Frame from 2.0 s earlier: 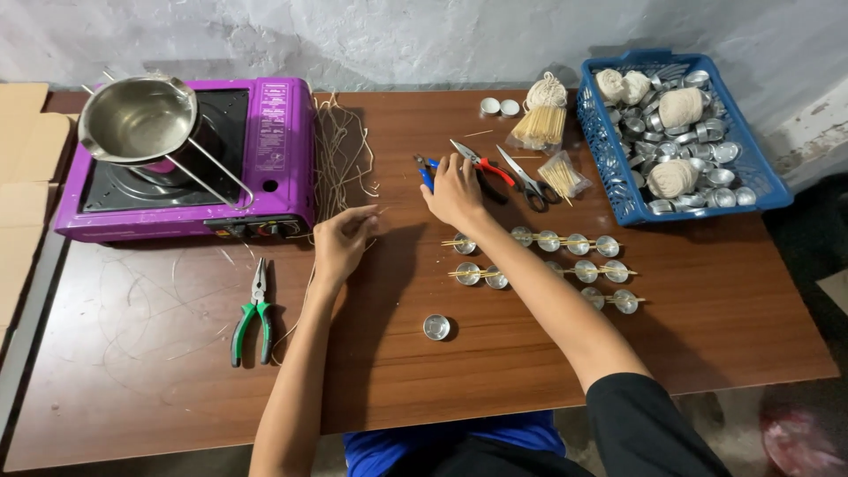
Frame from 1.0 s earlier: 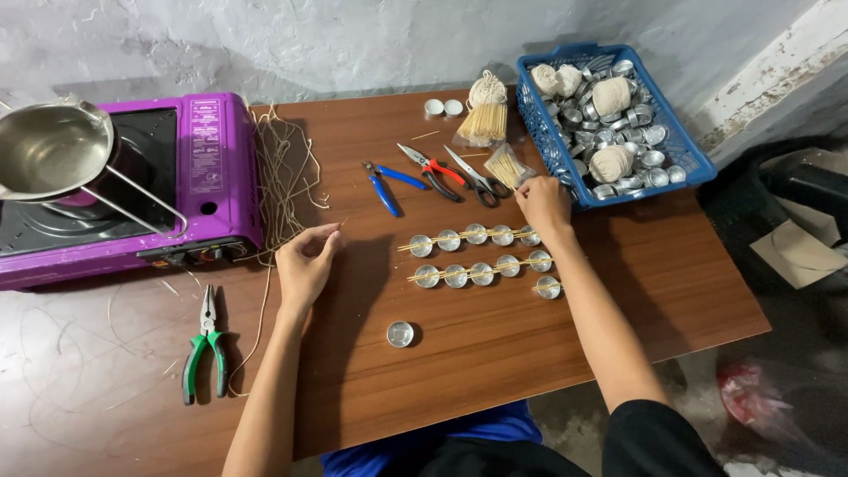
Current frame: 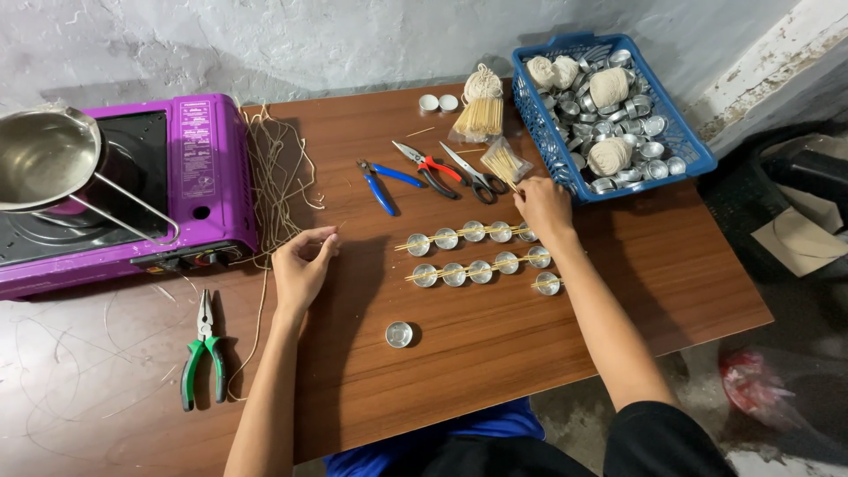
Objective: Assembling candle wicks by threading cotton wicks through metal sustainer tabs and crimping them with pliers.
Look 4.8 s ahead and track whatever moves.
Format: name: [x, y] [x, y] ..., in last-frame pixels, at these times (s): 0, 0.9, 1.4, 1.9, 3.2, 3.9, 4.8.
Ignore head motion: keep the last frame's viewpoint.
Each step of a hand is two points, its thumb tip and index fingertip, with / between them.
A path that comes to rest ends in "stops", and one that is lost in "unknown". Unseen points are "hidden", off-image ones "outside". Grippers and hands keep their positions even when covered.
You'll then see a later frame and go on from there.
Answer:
short waxed cotton wick: [314, 241] [315, 242] [317, 243] [318, 240] [334, 261] stops
small thin yellowish stick: hidden hidden hidden [520, 190] [378, 245] stops
left hand: [335, 238]/[333, 228] [338, 239]/[336, 229] [340, 241]/[338, 230] [341, 240]/[341, 226] [371, 242]/[370, 235] [371, 249]/[372, 239] [369, 251]/[375, 243]
right hand: [515, 197]/[515, 194] [524, 195]/[525, 195] [526, 201]/[533, 198] [524, 206]/[534, 199] [381, 257]/[380, 249] [383, 252]/[378, 240] [387, 251]/[377, 236]

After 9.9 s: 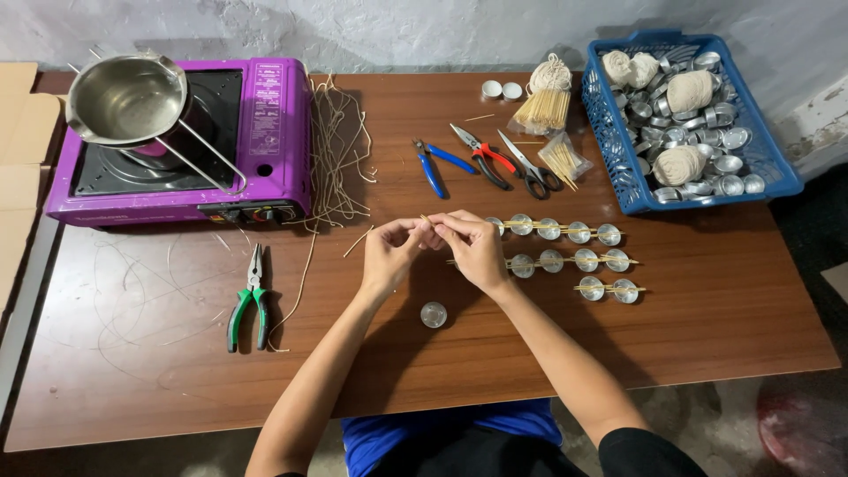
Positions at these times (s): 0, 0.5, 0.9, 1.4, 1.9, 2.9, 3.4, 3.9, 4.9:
small thin yellowish stick: [427, 220] [429, 218] [427, 222] [422, 238] [426, 225] [432, 224] [429, 219] [431, 228] [432, 219]
left hand: [431, 222]/[433, 222] [433, 227]/[433, 225] [425, 232]/[419, 226] [415, 228]/[409, 226] [425, 228]/[421, 228] [430, 223]/[430, 223] [429, 230]/[427, 223] [422, 231]/[422, 235] [432, 229]/[439, 222]
right hand: [438, 225]/[429, 215] [442, 220]/[429, 216] [444, 226]/[430, 222] [436, 236]/[426, 239] [436, 225]/[428, 226] [438, 227]/[433, 217] [438, 222]/[430, 219] [443, 236]/[431, 233] [443, 221]/[437, 218]

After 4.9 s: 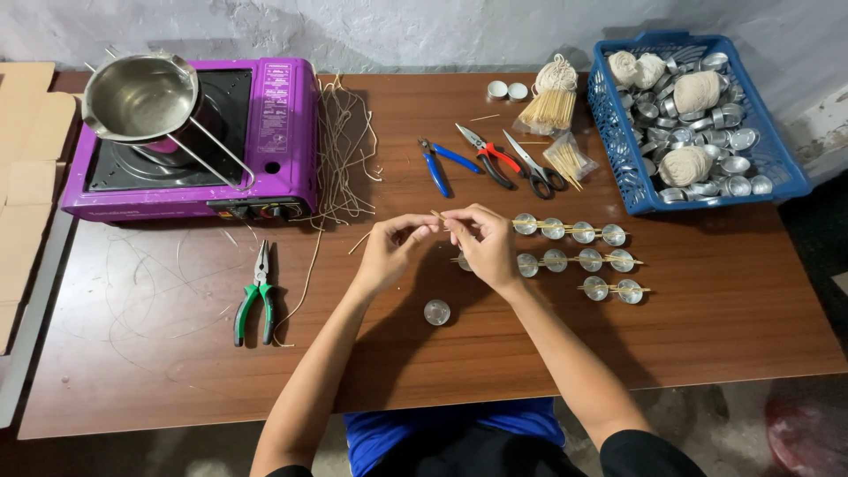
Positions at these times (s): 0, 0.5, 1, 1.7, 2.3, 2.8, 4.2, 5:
small thin yellowish stick: [437, 216] [432, 219] [429, 222] hidden hidden hidden [413, 201] [435, 211]
red and black needle-nose pliers: [488, 150] [488, 150] [488, 150] [488, 150] [488, 150] [488, 150] [488, 154] [469, 244]
left hand: [437, 226]/[444, 219] [433, 225]/[432, 224] [428, 224]/[422, 222] [433, 228]/[405, 206] [428, 236]/[409, 217] [431, 234]/[402, 207] [413, 210]/[411, 199] [432, 223]/[425, 203]
right hand: [448, 217]/[442, 215] [440, 223]/[436, 218] [442, 226]/[433, 220] [433, 231]/[430, 222] [434, 237]/[430, 228] [438, 236]/[431, 232] [487, 165]/[509, 153] [471, 258]/[487, 266]

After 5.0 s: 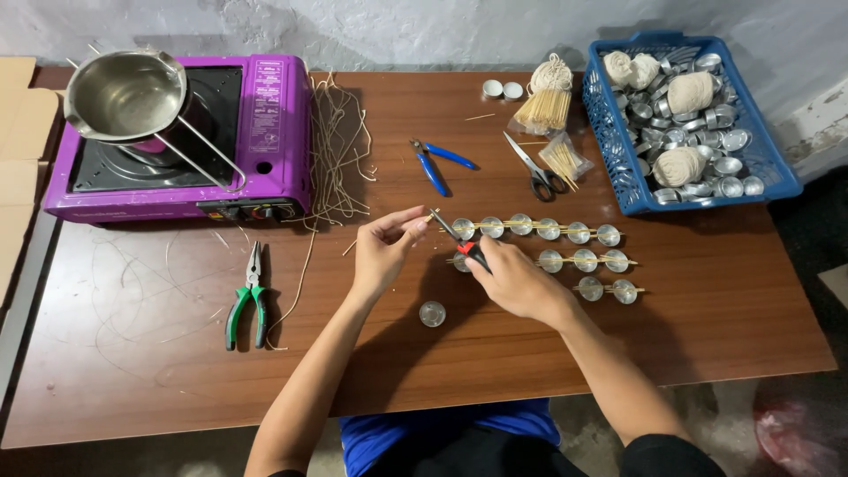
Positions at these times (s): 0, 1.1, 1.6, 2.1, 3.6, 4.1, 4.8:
right hand: [468, 261]/[484, 269] [452, 261]/[466, 264] [449, 265]/[466, 259] [452, 266]/[467, 258] [453, 267]/[473, 254] [456, 263]/[469, 264] [454, 265]/[469, 263]

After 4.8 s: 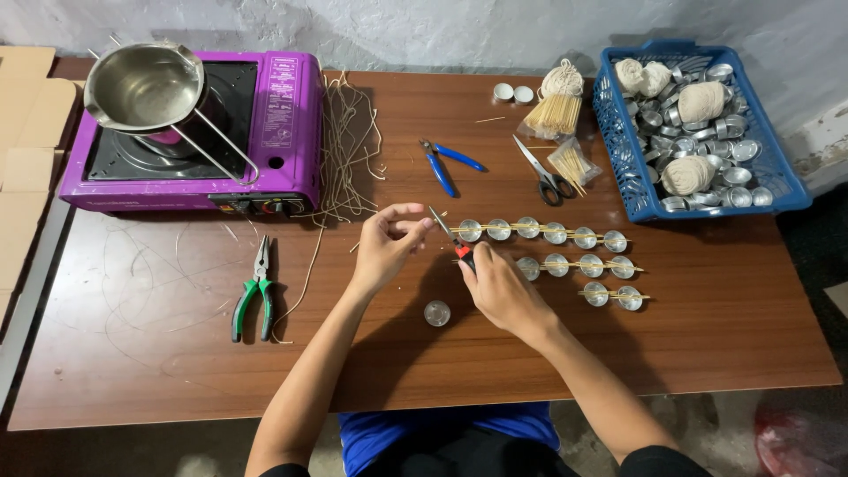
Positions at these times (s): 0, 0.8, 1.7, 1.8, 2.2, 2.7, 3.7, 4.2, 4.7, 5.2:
small thin yellowish stick: [440, 217] [441, 218] [443, 217] [442, 216] [442, 218] [443, 215] [443, 215] [436, 212] [430, 211] [421, 224]
red and black needle-nose pliers: [464, 250] [461, 254] [460, 250] [459, 248] [460, 251] [459, 248] [461, 248] [466, 247] [513, 168] [498, 161]
left hand: [431, 224]/[423, 209] [438, 224]/[436, 219] [437, 223]/[435, 217] [438, 222]/[436, 216] [439, 224]/[435, 219] [437, 222]/[434, 216] [438, 222]/[434, 216] [433, 218]/[432, 215] [423, 217]/[420, 213] [415, 232]/[407, 228]
right hand: [460, 265]/[475, 264] [452, 268]/[470, 270] [452, 263]/[472, 259] [452, 262]/[472, 259] [450, 264]/[471, 261] [447, 263]/[468, 260] [449, 263]/[470, 259] [457, 255]/[474, 243] [503, 176]/[521, 180] [486, 176]/[507, 162]

